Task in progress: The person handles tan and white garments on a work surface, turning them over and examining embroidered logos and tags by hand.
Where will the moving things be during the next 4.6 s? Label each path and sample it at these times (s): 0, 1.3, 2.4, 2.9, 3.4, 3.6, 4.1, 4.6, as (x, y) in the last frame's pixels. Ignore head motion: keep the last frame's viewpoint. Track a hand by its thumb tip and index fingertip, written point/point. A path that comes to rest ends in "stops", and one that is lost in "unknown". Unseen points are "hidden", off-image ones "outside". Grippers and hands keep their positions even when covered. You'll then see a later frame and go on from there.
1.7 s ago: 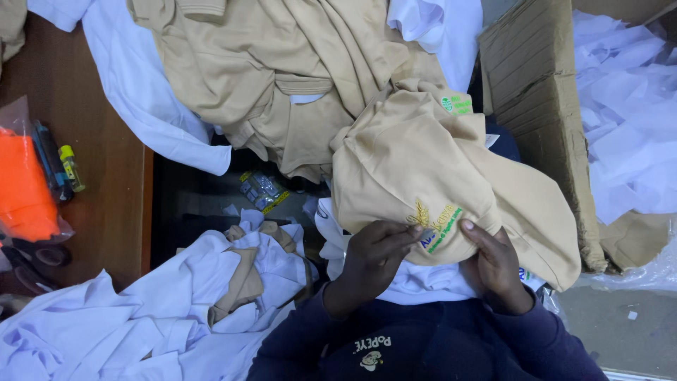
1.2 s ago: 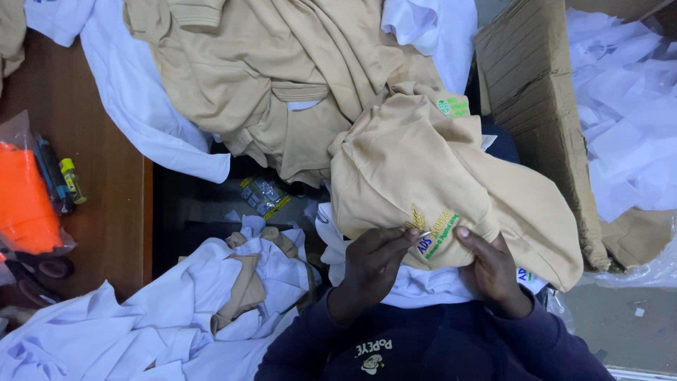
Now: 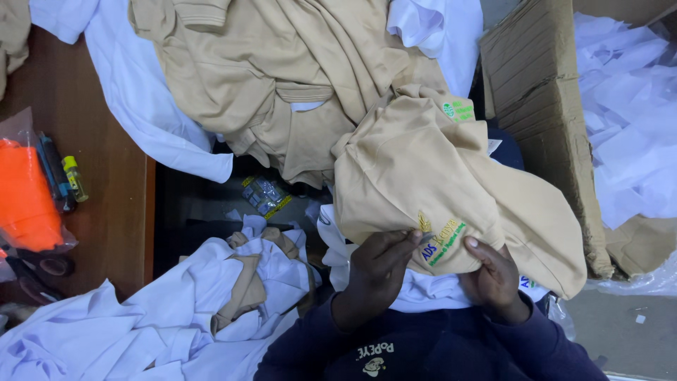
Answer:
right hand: (455, 255)/(466, 240) (470, 235)/(458, 199) (458, 254)/(471, 242) (469, 239)/(451, 208) (468, 242)/(458, 213) (472, 246)/(467, 209) (468, 247)/(464, 212) (479, 251)/(473, 218)

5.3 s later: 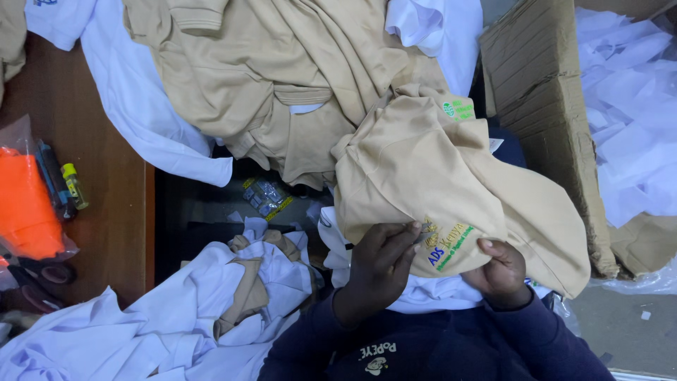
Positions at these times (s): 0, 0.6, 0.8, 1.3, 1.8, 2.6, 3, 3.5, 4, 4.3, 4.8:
left hand: (417, 242)/(423, 227) (411, 240)/(411, 219) (414, 236)/(414, 216) (418, 235)/(426, 227) (417, 230)/(419, 218) (414, 232)/(422, 223) (424, 241)/(424, 221) (431, 238)/(434, 220) (425, 239)/(428, 224) stops
right hand: (483, 241)/(455, 199) (478, 249)/(450, 205) (474, 251)/(452, 204) (480, 251)/(458, 200) (486, 254)/(458, 205) (479, 259)/(457, 213) (488, 220)/(466, 198) (484, 220)/(467, 195) (483, 219)/(467, 199) (482, 222)/(464, 199) (484, 222)/(468, 194)

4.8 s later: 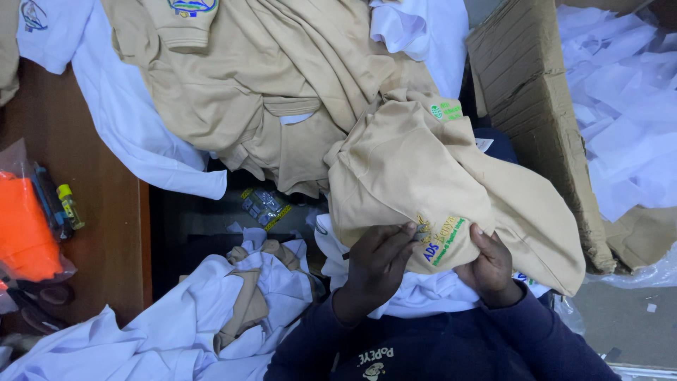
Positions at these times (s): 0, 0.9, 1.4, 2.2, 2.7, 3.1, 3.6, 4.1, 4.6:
small black thread snips: (413, 238) (409, 236) (410, 236) (410, 236) (408, 255) (402, 253) (395, 251) (406, 235) (411, 235)
left hand: (414, 241)/(416, 228) (408, 241)/(410, 222) (410, 241)/(409, 222) (407, 241)/(409, 221) (430, 264)/(417, 230) (364, 217)/(358, 186) (403, 246)/(419, 226) (409, 244)/(415, 220) (406, 242)/(414, 220)
right hand: (473, 225)/(457, 198) (470, 223)/(443, 202) (472, 223)/(447, 200) (470, 226)/(442, 205) (469, 226)/(447, 204) (468, 226)/(454, 201) (469, 227)/(441, 209) (467, 223)/(448, 196) (471, 224)/(453, 196)

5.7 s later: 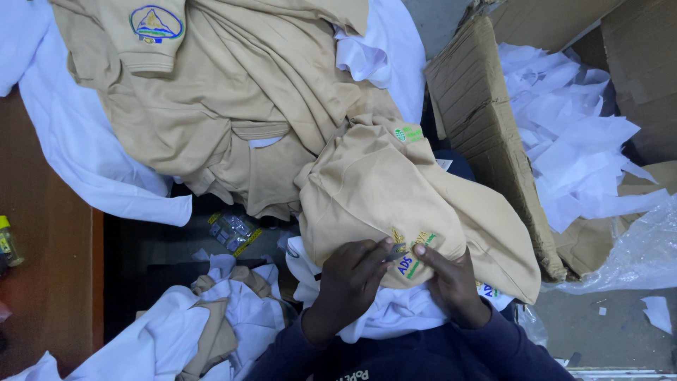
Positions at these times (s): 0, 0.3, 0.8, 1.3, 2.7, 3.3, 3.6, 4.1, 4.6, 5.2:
left hand: (387, 262)/(391, 240) (386, 260)/(394, 252) (384, 257)/(393, 244) (385, 260)/(393, 247) (389, 266)/(395, 251) (393, 265)/(399, 253) (389, 264)/(398, 255) (388, 263)/(399, 252) (387, 263)/(397, 251) (390, 261)/(398, 245)
right hand: (414, 246)/(409, 219) (418, 244)/(417, 214) (418, 248)/(417, 215) (418, 246)/(418, 213) (424, 238)/(423, 209) (422, 242)/(421, 211) (427, 249)/(427, 218) (418, 248)/(420, 214) (418, 246)/(420, 215) (432, 245)/(430, 217)

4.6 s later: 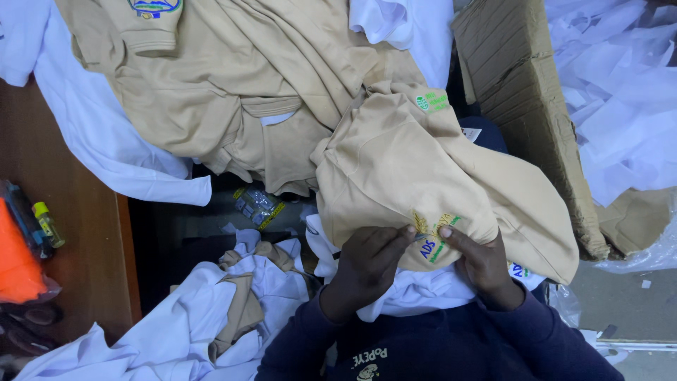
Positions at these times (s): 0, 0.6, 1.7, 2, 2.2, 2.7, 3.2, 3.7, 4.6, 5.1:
left hand: (405, 247)/(416, 235) (408, 246)/(416, 229) (404, 245)/(416, 236) (403, 244)/(415, 234) (404, 244)/(418, 231) (408, 237)/(418, 223) (436, 299)/(452, 293) (423, 304)/(451, 288) (410, 248)/(413, 230) (405, 246)/(410, 229)
right hand: (439, 230)/(442, 196) (455, 227)/(453, 196) (438, 231)/(441, 194) (443, 231)/(446, 195) (442, 231)/(446, 196) (446, 232)/(448, 200) (458, 224)/(436, 212) (463, 271)/(469, 250) (464, 257)/(464, 241) (468, 257)/(468, 246)

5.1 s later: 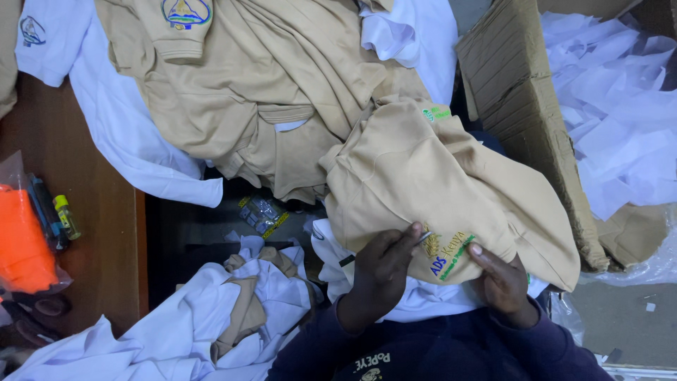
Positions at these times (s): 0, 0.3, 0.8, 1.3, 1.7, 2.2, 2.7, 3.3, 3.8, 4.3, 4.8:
small black thread snips: (419, 240) (419, 267) (356, 222) (434, 246) (439, 242) (439, 242) (438, 242) (440, 244) (438, 242) stops
left hand: (411, 243)/(417, 225) (437, 266)/(438, 235) (372, 204)/(370, 211) (442, 257)/(444, 224) (442, 246)/(448, 227) (444, 246)/(452, 225) (441, 247)/(447, 223) (449, 258)/(450, 222) (443, 243)/(446, 232) (441, 245)/(442, 219) (441, 242)/(445, 222)
right hand: (471, 259)/(471, 247) (468, 248)/(464, 220) (465, 232)/(459, 221) (461, 228)/(472, 212) (467, 226)/(471, 213) (466, 230)/(468, 215) (465, 230)/(467, 215) (464, 233)/(467, 212) (459, 229)/(459, 210) (463, 228)/(463, 211) (465, 228)/(464, 208)

